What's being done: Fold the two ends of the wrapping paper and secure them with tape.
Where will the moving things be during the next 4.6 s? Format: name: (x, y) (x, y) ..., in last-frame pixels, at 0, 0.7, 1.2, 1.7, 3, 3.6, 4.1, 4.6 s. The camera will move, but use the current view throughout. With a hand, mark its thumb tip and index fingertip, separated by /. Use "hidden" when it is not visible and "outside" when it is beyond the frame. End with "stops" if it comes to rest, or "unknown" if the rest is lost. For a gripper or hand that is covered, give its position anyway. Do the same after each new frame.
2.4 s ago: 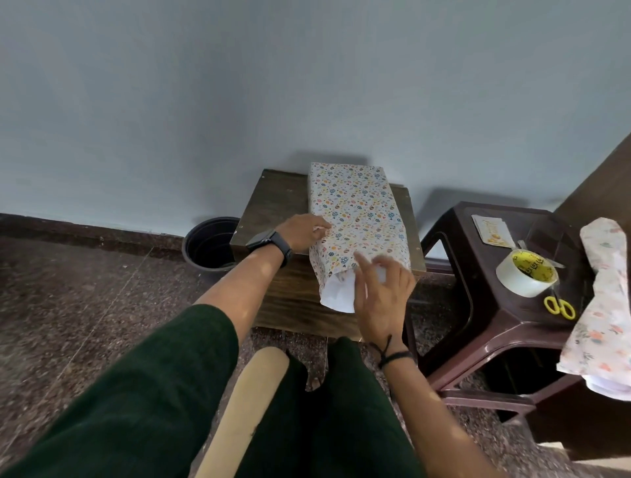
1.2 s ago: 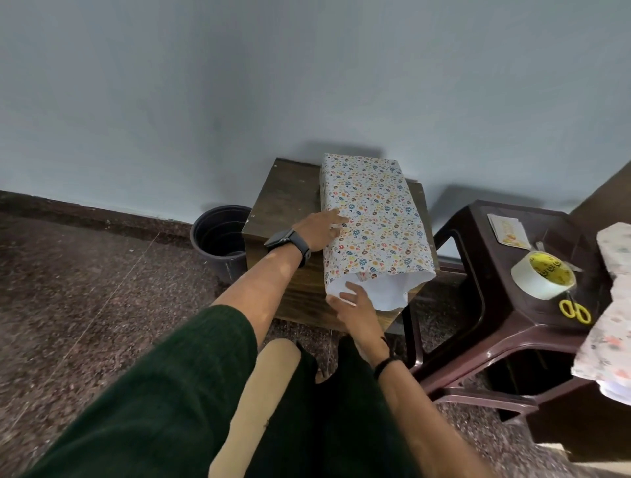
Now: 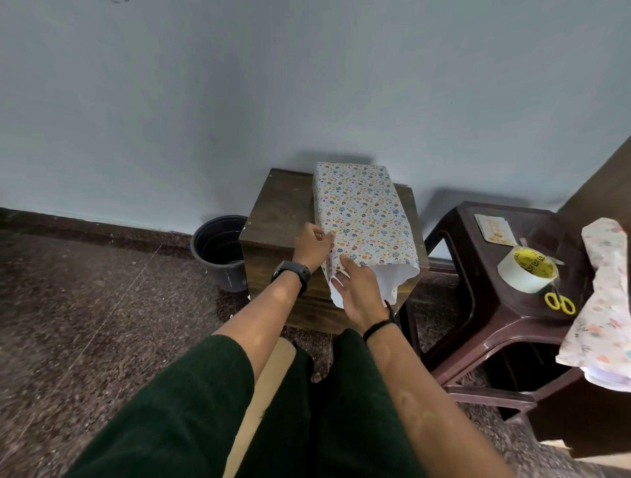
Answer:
left hand: (331, 231)/(323, 231) (344, 240)/(332, 249) (355, 246)/(350, 250) (357, 248)/(356, 249) (356, 226)/(353, 239) (354, 228)/(345, 239) (357, 227)/(347, 237) (368, 233)/(358, 249)
right hand: (338, 256)/(334, 255) (344, 266)/(336, 262) (357, 262)/(364, 285) (365, 275)/(358, 272) (363, 246)/(361, 249) (361, 241)/(351, 252) (373, 243)/(356, 249) (379, 256)/(360, 263)

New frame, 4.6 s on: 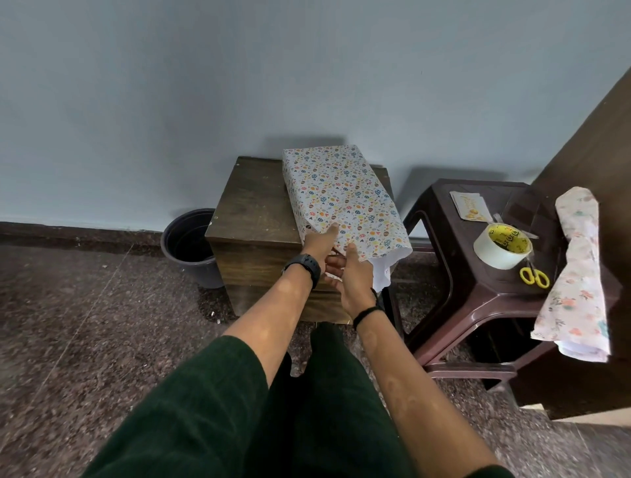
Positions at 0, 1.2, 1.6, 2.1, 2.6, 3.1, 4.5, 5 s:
box in floral wrapping paper: (339, 199) (326, 194) stops
left hand: (338, 220)/(331, 237) (318, 224)/(317, 222) (325, 219)/(320, 221) (329, 228)/(323, 221) (328, 228)/(323, 221) (326, 228)/(322, 223) (318, 253)/(327, 220) (320, 250)/(327, 220)
right hand: (350, 245)/(331, 254) (354, 256)/(344, 245) (379, 200)/(366, 209) (347, 220)/(343, 223) (362, 200)/(357, 214) (349, 226)/(341, 220) (348, 245)/(352, 221) (354, 239)/(362, 215)

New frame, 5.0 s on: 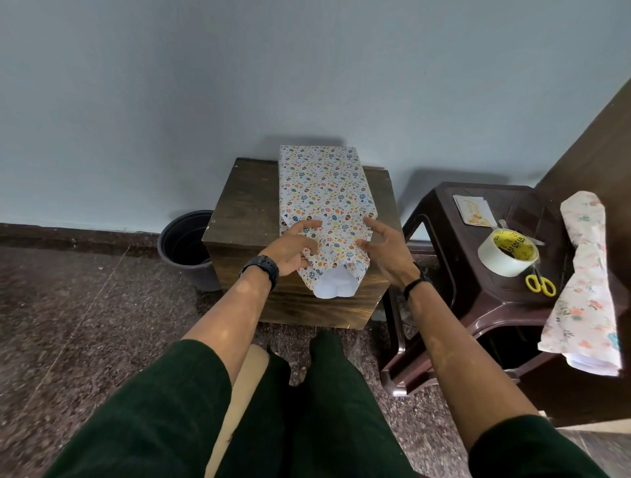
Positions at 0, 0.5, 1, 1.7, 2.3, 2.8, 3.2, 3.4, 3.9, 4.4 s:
left hand: (321, 256)/(328, 225) (321, 261)/(327, 239) (315, 272)/(324, 238) (314, 262)/(296, 251) (308, 243)/(312, 247) (310, 252)/(314, 250) (308, 253)/(310, 244) (309, 253)/(311, 248) (312, 255)/(316, 250) (314, 259)/(315, 251)
right hand: (355, 245)/(364, 221) (355, 260)/(346, 249) (354, 265)/(342, 239) (349, 261)/(345, 250) (351, 256)/(348, 253) (342, 245)/(357, 251) (337, 248)/(340, 242) (338, 250)/(340, 241) (332, 250)/(335, 250) (332, 253)/(336, 252)

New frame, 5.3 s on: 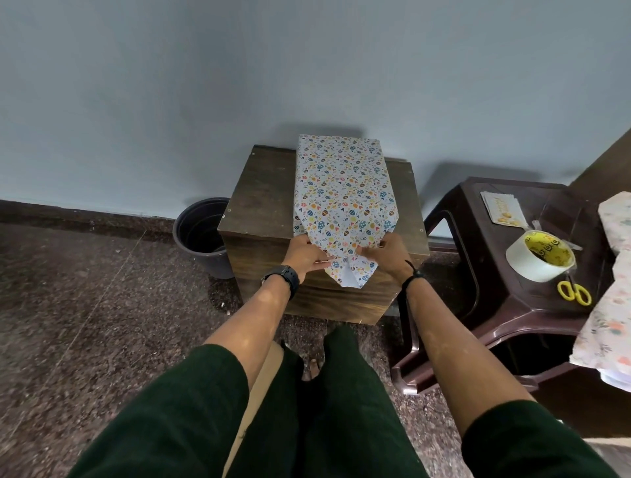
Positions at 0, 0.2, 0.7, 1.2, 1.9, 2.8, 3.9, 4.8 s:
left hand: (329, 258)/(329, 241) (327, 252)/(325, 245) (336, 235)/(331, 182) (333, 238)/(348, 193) (323, 225)/(365, 215) (321, 229)/(368, 216) (328, 236)/(376, 224) (335, 242)/(375, 223)
right hand: (354, 250)/(360, 242) (351, 244)/(367, 253) (353, 243)/(366, 250) (358, 244)/(371, 259) (346, 276)/(356, 272) (341, 278)/(344, 275) (381, 245)/(389, 247) (344, 280)/(362, 271)

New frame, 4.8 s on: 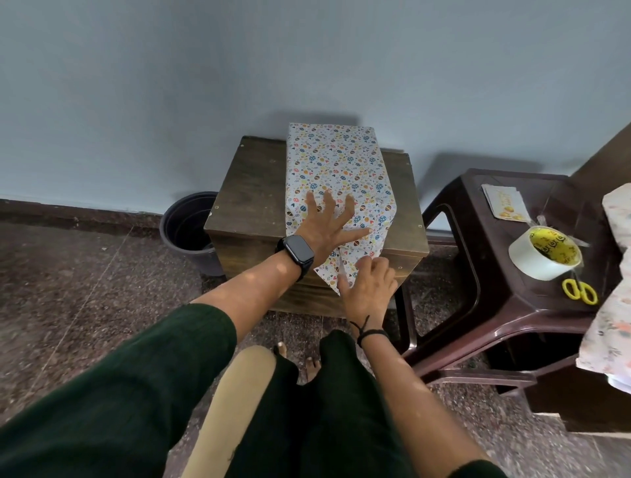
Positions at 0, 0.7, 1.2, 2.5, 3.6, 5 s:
left hand: (329, 240)/(372, 221) (344, 241)/(372, 219) (347, 242)/(374, 217) (345, 244)/(370, 218) (345, 246)/(369, 215) (336, 244)/(347, 217)
right hand: (339, 281)/(358, 271) (349, 287)/(343, 276) (335, 277)/(332, 275) (373, 238)/(365, 248) (354, 266)/(349, 264) (352, 259)/(349, 256)

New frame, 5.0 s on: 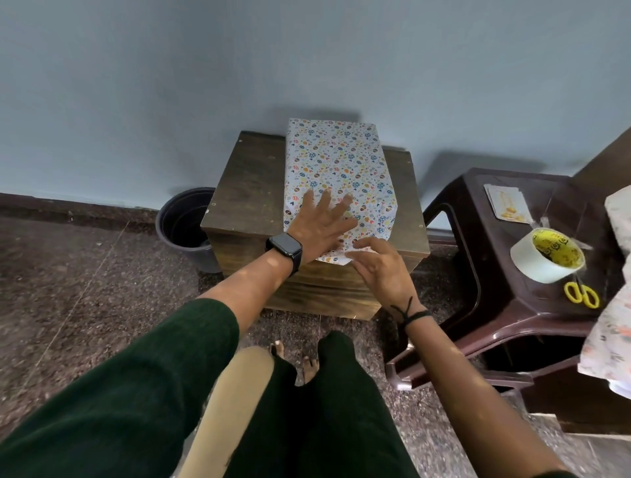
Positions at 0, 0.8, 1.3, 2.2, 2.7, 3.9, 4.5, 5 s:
left hand: (336, 244)/(347, 216) (331, 218)/(327, 210) (307, 224)/(330, 218) (305, 236)/(325, 219) (304, 228)/(327, 211) (328, 231)/(340, 228) (343, 233)/(338, 233) (350, 230)/(343, 230)
right hand: (352, 259)/(349, 256) (341, 211)/(345, 218) (343, 224)/(345, 226) (344, 253)/(347, 257) (347, 294)/(343, 298) (349, 238)/(344, 234) (352, 227)/(358, 218) (349, 224)/(348, 222)

